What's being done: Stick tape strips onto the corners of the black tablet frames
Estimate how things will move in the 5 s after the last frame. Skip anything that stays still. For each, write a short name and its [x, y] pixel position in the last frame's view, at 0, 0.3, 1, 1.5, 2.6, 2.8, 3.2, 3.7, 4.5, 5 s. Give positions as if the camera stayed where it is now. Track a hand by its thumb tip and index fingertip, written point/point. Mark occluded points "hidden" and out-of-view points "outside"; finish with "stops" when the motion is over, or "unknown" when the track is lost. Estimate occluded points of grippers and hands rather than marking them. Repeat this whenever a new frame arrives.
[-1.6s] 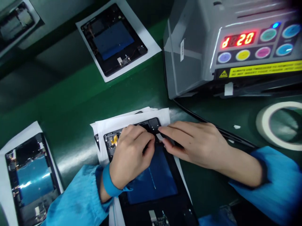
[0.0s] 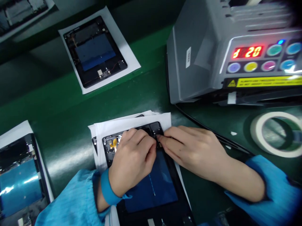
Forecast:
wide white tape strip: hidden outside [249, 153] [109, 148] [110, 149] [113, 147] [113, 147] [119, 157] [135, 182] [111, 182]
left hand: [153, 143]/[155, 148] [155, 140]/[157, 143] [124, 159]/[126, 149] [111, 166]/[114, 149] [95, 144]/[97, 140] [97, 142]/[99, 145] [106, 152]/[101, 141] [117, 155]/[114, 156] [122, 219]/outside [97, 198]/[99, 184]
right hand: [165, 139]/[162, 140] [177, 152]/[168, 138] [256, 165]/[255, 159] [114, 149]/[111, 147] [119, 168]/[113, 156] [144, 174]/[135, 163] [148, 174]/[139, 163] [149, 172]/[140, 162] [138, 213]/[118, 182] [107, 194]/[102, 203]

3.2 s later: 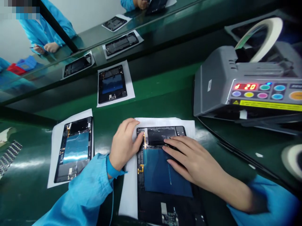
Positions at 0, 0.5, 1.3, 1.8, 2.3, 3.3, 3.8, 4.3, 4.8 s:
black tablet frame on white sheet: [166, 173] [166, 173] [166, 173] [166, 173] [166, 173] [166, 173] [167, 173] [78, 161] [77, 162]
black tablet frame on white sheet: [112, 83] [112, 83] [112, 83] [112, 83] [112, 83] [112, 83] [112, 83] [112, 83] [71, 105]
wide white tape strip: [146, 132] [151, 138] [162, 152] [149, 146] hidden hidden [60, 133] stops
left hand: [142, 132]/[141, 125] [147, 138]/[144, 140] [159, 153]/[164, 156] [139, 150]/[140, 144] [144, 147]/[144, 135] [142, 145]/[143, 137] [143, 128]/[144, 127] [58, 131]/[61, 126] [58, 147]/[58, 143]
right hand: [170, 157]/[163, 148] [170, 157]/[164, 149] [166, 159]/[158, 137] [148, 146]/[146, 148] [149, 134]/[145, 131] [149, 137]/[147, 135] [173, 159]/[164, 147] unknown

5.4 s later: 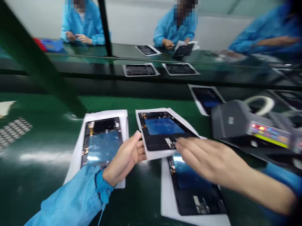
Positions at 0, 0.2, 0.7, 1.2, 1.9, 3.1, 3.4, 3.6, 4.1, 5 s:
black tablet frame on white sheet: [165, 129] [207, 162] [198, 167] stops
short white tape strip: [264, 139] [264, 139] [269, 139] [236, 144] [223, 146] [223, 151] stops
left hand: [140, 133]/[151, 136] [189, 164]/[177, 150] [185, 183]/[184, 166] [205, 156]/[202, 152] [210, 146]/[209, 145] [217, 146]/[213, 147] [217, 146]/[212, 147] [216, 144]/[214, 144] [212, 146]/[210, 147] [213, 145]/[213, 144]
right hand: [185, 150]/[178, 146] [250, 224]/[224, 201] [269, 145]/[267, 139] [238, 150]/[238, 149] [222, 148]/[216, 142] [221, 150]/[213, 141] [222, 151]/[214, 142] [223, 151]/[214, 142] [222, 151]/[214, 141] [220, 152]/[213, 143]

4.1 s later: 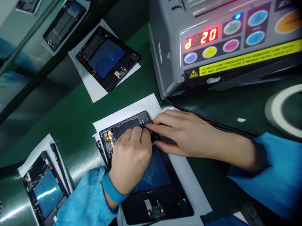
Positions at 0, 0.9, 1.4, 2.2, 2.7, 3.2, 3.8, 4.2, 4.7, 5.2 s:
short white tape strip: [154, 143] [152, 146] [149, 144] [151, 143] [150, 144] [149, 148] [146, 136] [144, 133] [143, 128] [145, 128]
right hand: [155, 141]/[147, 126] [155, 142]/[147, 128] [155, 140]/[149, 129] [155, 140]/[147, 128] [154, 140]/[147, 128] [154, 142]/[148, 130] [152, 133]/[147, 126] [150, 135]/[148, 133] [149, 130]/[147, 127] [150, 130]/[147, 128]

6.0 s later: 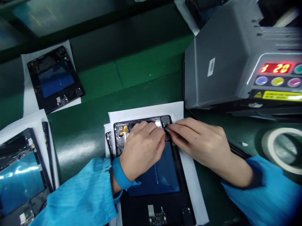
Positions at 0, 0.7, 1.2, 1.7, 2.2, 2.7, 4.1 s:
black tablet frame on white sheet: [55, 79] [55, 79] [55, 79] [55, 79] [55, 79] [55, 79] outside
wide white tape strip: hidden outside outside [210, 188] [119, 130] [122, 130] outside
left hand: [163, 135]/[163, 139] [163, 133]/[163, 137] [169, 131]/[167, 134] [118, 159]/[116, 140] [125, 157]/[124, 135] [117, 173]/[115, 151] [1, 120]/[5, 120]
right hand: [173, 130]/[170, 128] [171, 137]/[168, 137] outside [204, 174]/[192, 166] [125, 130]/[123, 129] [123, 134]/[124, 132] [149, 162]/[133, 157]

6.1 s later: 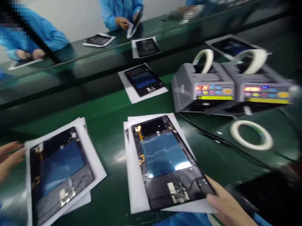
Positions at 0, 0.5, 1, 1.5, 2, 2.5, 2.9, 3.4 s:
wide white tape strip: [248, 110] [252, 105] [195, 127] [145, 129] [144, 132] [144, 130] stops
right hand: [218, 213]/[188, 178] [244, 113]/[249, 99] [189, 136]/[184, 134] [150, 131]/[147, 128] [148, 132]/[145, 131] [157, 141]/[151, 136] [213, 110]/[212, 103] [207, 111]/[207, 104]

